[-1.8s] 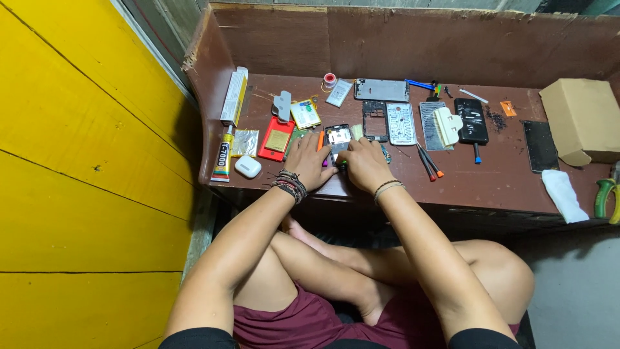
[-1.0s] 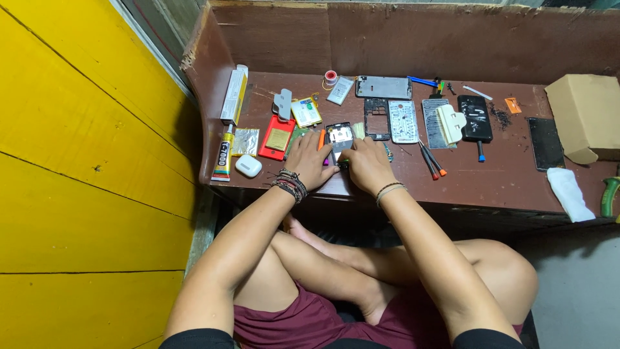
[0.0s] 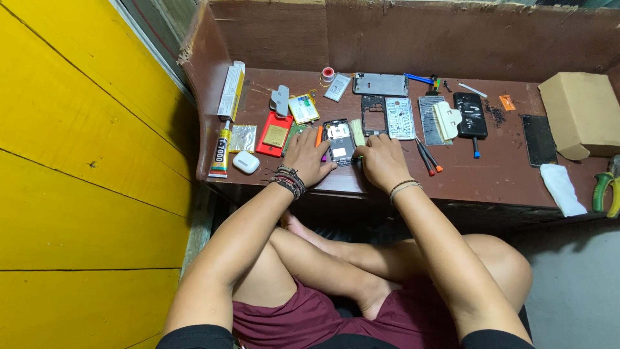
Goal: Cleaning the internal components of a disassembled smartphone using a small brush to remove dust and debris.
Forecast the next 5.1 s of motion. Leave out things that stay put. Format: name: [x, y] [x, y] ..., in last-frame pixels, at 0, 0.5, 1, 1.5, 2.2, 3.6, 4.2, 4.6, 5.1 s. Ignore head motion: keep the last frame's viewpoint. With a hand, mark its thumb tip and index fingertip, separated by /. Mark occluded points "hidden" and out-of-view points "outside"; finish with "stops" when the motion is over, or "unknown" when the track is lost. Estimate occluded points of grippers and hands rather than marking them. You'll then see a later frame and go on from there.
green screwdriver: [359, 161] [354, 162] hidden hidden hidden [359, 155] [365, 157] [375, 157] [364, 173]
left hand: [336, 165]/[327, 141] [336, 165]/[328, 141] [334, 165]/[327, 141] [333, 165]/[328, 141] [334, 165]/[328, 141] [341, 168]/[336, 159] [341, 164]/[345, 151] stops
right hand: [365, 150]/[357, 157] [360, 152]/[354, 158] [347, 154]/[340, 158] [345, 154]/[338, 157] [347, 153]/[340, 157] [365, 159]/[360, 152] [367, 160]/[368, 153] [375, 162]/[375, 154] [359, 173]/[363, 169]

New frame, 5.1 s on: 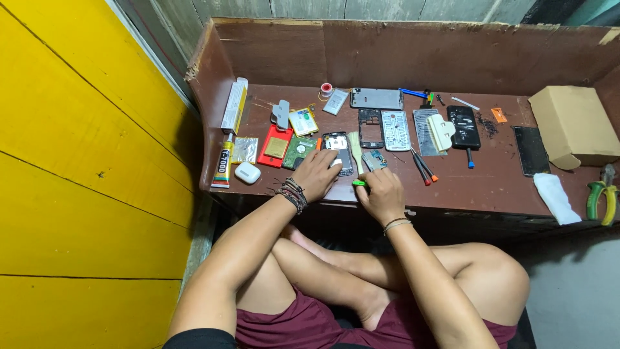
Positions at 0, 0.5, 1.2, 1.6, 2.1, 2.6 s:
green screwdriver: [361, 183] [382, 177] [398, 157] [408, 160] [399, 164] [396, 167]
left hand: [339, 175]/[339, 164] [338, 175]/[340, 162] [339, 174]/[346, 161] [355, 163]/[357, 146] [361, 172]/[362, 155] [356, 171]/[355, 152]
right hand: [357, 183]/[361, 179] [376, 178]/[380, 173] [395, 159]/[397, 157] [406, 161]/[412, 159] [396, 168]/[402, 167] [396, 171]/[401, 171]

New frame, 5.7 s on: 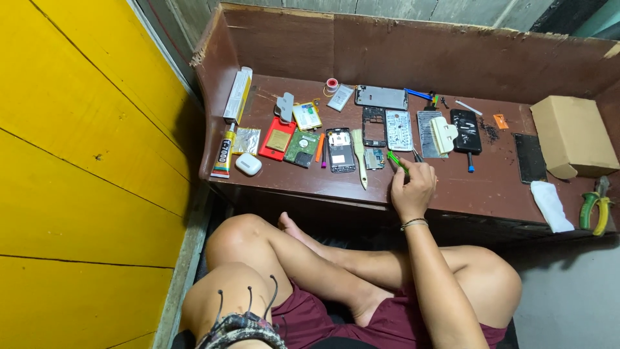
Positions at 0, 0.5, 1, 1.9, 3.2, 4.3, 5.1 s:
green screwdriver: [398, 162] [396, 158] [351, 157] [337, 152] [338, 151] [347, 150] [369, 154]
right hand: [399, 170]/[399, 162] [402, 166]/[400, 157] [360, 166]/[354, 157] [339, 163]/[337, 154] [342, 163]/[338, 156] [349, 163]/[346, 155] [366, 156]/[364, 148]

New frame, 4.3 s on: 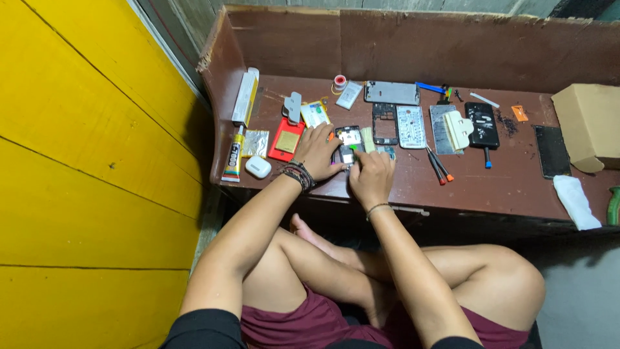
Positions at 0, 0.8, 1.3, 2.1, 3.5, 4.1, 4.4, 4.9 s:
green screwdriver: [355, 150] [378, 154] [407, 162] [404, 152] [417, 162] [419, 152] stops
small squarish phone motherboard: [387, 152] [387, 152] [387, 152] [391, 159] [409, 158] [411, 162] stops
left hand: [345, 166]/[339, 142] [347, 165]/[341, 140] [358, 174]/[365, 152] [359, 173]/[367, 154] [365, 172]/[374, 160] [391, 168]/[380, 156] [387, 162]/[382, 157] [382, 161]/[379, 157]
right hand: [358, 164]/[354, 156] [375, 156]/[373, 149] [405, 172]/[406, 166] [389, 170]/[393, 162] [421, 157]/[420, 154] [423, 157]/[425, 155] [421, 158]/[424, 158] [416, 160]/[423, 161]

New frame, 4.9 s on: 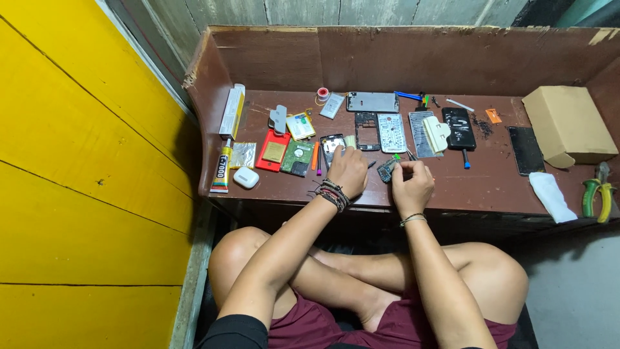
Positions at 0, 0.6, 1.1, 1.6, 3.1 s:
green screwdriver: [397, 158] [398, 162] [391, 171] stops
narrow blue circuit strip: [371, 165] [360, 141] [334, 128] [341, 128] [336, 133]
left hand: [363, 169]/[359, 166] [348, 148]/[346, 150] [327, 139]/[330, 141] [333, 141]/[335, 145] [339, 139]/[337, 145]
right hand: [396, 167]/[402, 168] [392, 170]/[396, 169] [356, 148]/[350, 143] [339, 144]/[340, 142] [340, 147]/[342, 142]

